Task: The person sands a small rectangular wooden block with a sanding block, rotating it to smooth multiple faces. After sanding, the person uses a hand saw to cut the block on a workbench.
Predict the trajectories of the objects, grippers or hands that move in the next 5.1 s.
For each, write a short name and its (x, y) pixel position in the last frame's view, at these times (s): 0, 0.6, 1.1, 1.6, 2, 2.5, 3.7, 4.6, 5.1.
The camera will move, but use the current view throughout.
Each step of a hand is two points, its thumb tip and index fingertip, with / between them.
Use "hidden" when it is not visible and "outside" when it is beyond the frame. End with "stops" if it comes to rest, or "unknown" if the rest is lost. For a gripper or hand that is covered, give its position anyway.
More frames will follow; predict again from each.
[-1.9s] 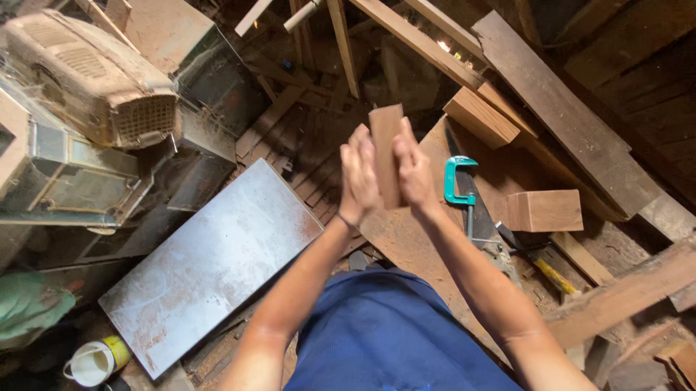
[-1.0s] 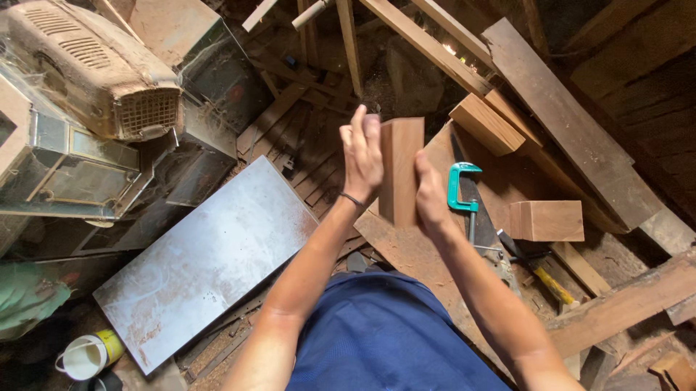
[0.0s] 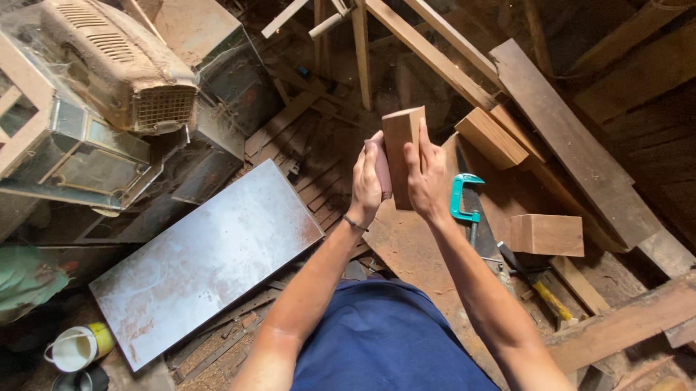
rectangular wooden block: (403, 156) (378, 181) (450, 127) (433, 137) (412, 149) (408, 177) (415, 143) (402, 182) (397, 184)
maroon sanding block: (382, 166) (350, 141) (370, 165) (377, 161) (375, 146) (370, 140) (377, 165) (367, 132) (361, 128)
left hand: (363, 141)/(380, 129) (346, 134)/(343, 114) (366, 146)/(361, 133) (372, 144)/(368, 122) (371, 141)/(363, 117) (362, 133)/(358, 111) (368, 155)/(369, 134) (354, 116)/(362, 103) (350, 117)/(357, 98)
right hand: (409, 147)/(425, 120) (387, 165)/(392, 139) (502, 123)/(442, 106) (456, 138)/(436, 126) (422, 141)/(441, 111) (416, 166)/(430, 137) (417, 137)/(446, 106) (415, 163)/(414, 149) (410, 168)/(405, 159)

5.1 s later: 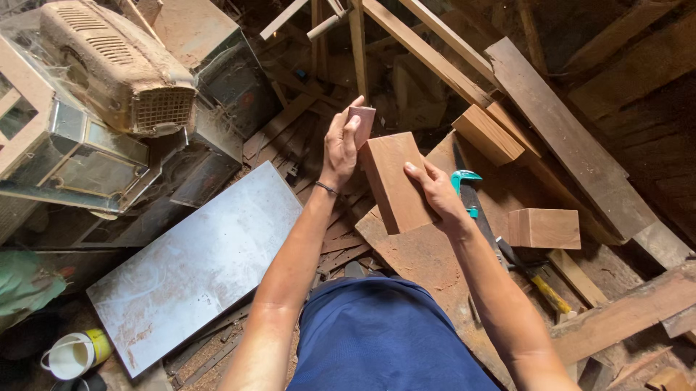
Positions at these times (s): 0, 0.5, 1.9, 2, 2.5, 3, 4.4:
rectangular wooden block: (397, 182) (404, 175) (400, 173) (400, 172) (400, 170) (390, 169) (453, 112)
maroon sanding block: (362, 127) (351, 129) (360, 146) (358, 147) (360, 140) (349, 149) (382, 163)
left hand: (352, 116)/(359, 97) (341, 113)/(339, 92) (351, 128)/(361, 114) (352, 132)/(360, 118) (354, 132)/(361, 116) (330, 129)/(330, 114) (376, 145)/(366, 124)
right hand: (411, 167)/(405, 158) (419, 160)/(409, 154) (402, 165)/(412, 125) (400, 164)/(411, 124) (398, 165)/(409, 122) (396, 163)/(416, 127) (469, 109)/(473, 92)

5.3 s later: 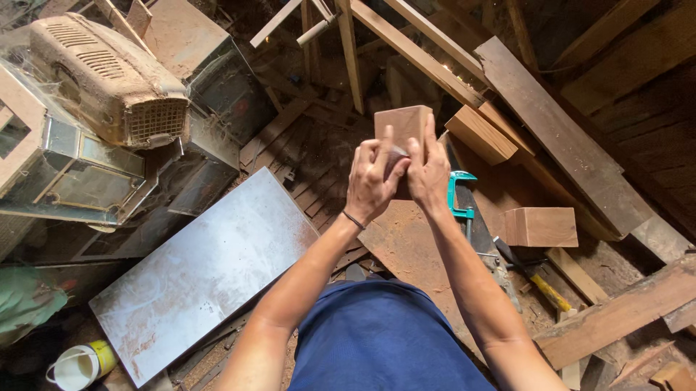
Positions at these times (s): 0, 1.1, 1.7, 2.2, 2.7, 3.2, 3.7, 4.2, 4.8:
rectangular wooden block: (402, 143) (397, 186) (409, 139) (387, 170) (438, 133) (403, 154) (392, 170) (386, 181) (384, 181)
maroon sanding block: (393, 160) (378, 152) (375, 161) (358, 151) (372, 156) (382, 159) (372, 137) (350, 143) (358, 149)
left hand: (401, 155)/(383, 121) (381, 143)/(367, 127) (370, 149)/(368, 135) (355, 140)/(350, 129) (363, 135)/(361, 126) (395, 152)/(379, 125) (378, 126)/(371, 124) (359, 130)/(351, 130) (355, 146)/(351, 125)
right hand: (414, 140)/(434, 113) (407, 170)/(415, 150) (419, 127)/(433, 107) (399, 154)/(411, 136) (471, 131)/(427, 134) (421, 144)/(396, 142) (409, 154)/(384, 156) (403, 162)/(376, 167) (400, 161)/(374, 168)

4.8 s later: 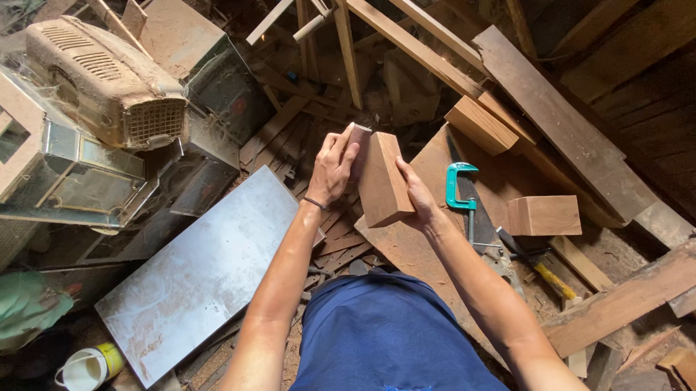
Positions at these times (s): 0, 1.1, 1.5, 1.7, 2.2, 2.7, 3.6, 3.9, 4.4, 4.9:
rectangular wooden block: (384, 179) (394, 164) (396, 162) (387, 173) (381, 180) (397, 153) (405, 157) (420, 153) (413, 157) (423, 159)
maroon sanding block: (358, 148) (376, 143) (377, 153) (361, 140) (358, 137) (391, 162) (355, 155) (353, 156) (362, 156) (366, 164)
left hand: (355, 144)/(351, 124) (379, 133)/(371, 134) (378, 145)/(375, 138) (365, 128)/(360, 123) (361, 126)/(357, 123) (395, 156)/(394, 148) (352, 138)/(354, 139) (349, 140)/(357, 143) (367, 145)/(366, 143) (379, 149)/(367, 145)
right hand: (400, 159)/(374, 166) (408, 148)/(387, 151) (408, 147)/(390, 156) (401, 159)/(382, 162) (399, 160)/(381, 165) (411, 143)/(384, 153) (431, 145)/(398, 143) (439, 155)/(412, 141) (434, 149)/(408, 144) (434, 153)/(399, 148)

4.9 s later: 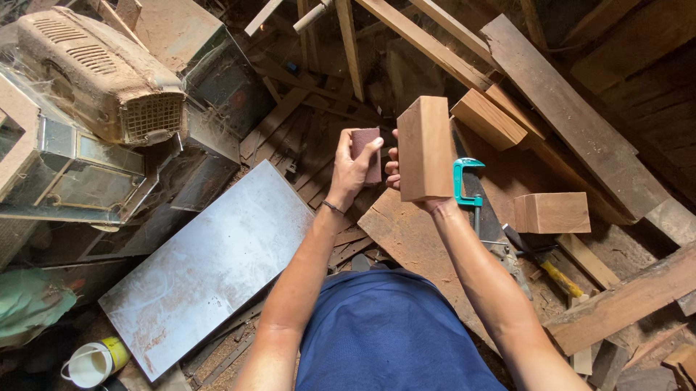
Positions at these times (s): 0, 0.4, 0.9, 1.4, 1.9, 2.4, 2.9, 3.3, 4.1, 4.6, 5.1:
rectangular wooden block: (425, 149) (416, 140) (403, 137) (405, 149) (395, 149) (389, 157) (383, 154) (397, 140) (432, 192) (424, 193) (413, 198)
maroon sanding block: (367, 155) (372, 157) (380, 155) (345, 124) (343, 136) (349, 134) (339, 122) (346, 136) (400, 177) (428, 209) (418, 183)
left hand: (379, 139)/(367, 136) (361, 136)/(372, 130) (393, 146)/(371, 123) (334, 108)/(332, 98) (301, 120)/(344, 117) (335, 118)/(337, 106) (338, 108)/(340, 106) (346, 122)/(351, 125) (401, 169)/(395, 170) (400, 201)/(395, 177) (400, 201)/(396, 184)
right hand: (436, 142)/(400, 138) (456, 126)/(407, 122) (428, 126)/(398, 126) (428, 139)/(407, 141) (402, 143)/(399, 132) (404, 141)/(395, 132) (377, 159)/(393, 123) (393, 173)/(413, 109) (401, 208)/(431, 171) (422, 219)/(436, 192) (418, 193)/(426, 170)

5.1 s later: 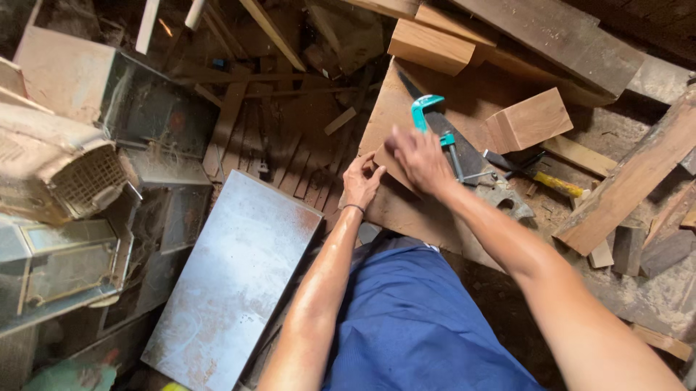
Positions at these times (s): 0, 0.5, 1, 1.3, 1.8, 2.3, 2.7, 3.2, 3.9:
rectangular wooden block: (394, 165) (401, 159) (413, 161) (426, 162) (406, 162) (408, 158) (408, 157) (394, 166) (402, 165)
maroon sanding block: (394, 144) (413, 180) (441, 155) (454, 162) (436, 141) (366, 182) (386, 173) (393, 144) (426, 113)
left hand: (384, 167)/(373, 152) (384, 170)/(372, 155) (389, 181)/(358, 142) (397, 184)/(413, 133) (401, 180)/(372, 155) (328, 176)/(344, 178) (315, 168)/(330, 173) (371, 174)/(356, 164) (392, 196)/(371, 166)
right hand: (398, 154)/(396, 129) (420, 192)/(416, 168) (439, 157)/(453, 133) (457, 159)/(472, 141) (433, 151)/(443, 121) (366, 181)/(365, 179) (394, 158)/(386, 161) (404, 148)/(395, 132) (425, 119)/(432, 96)

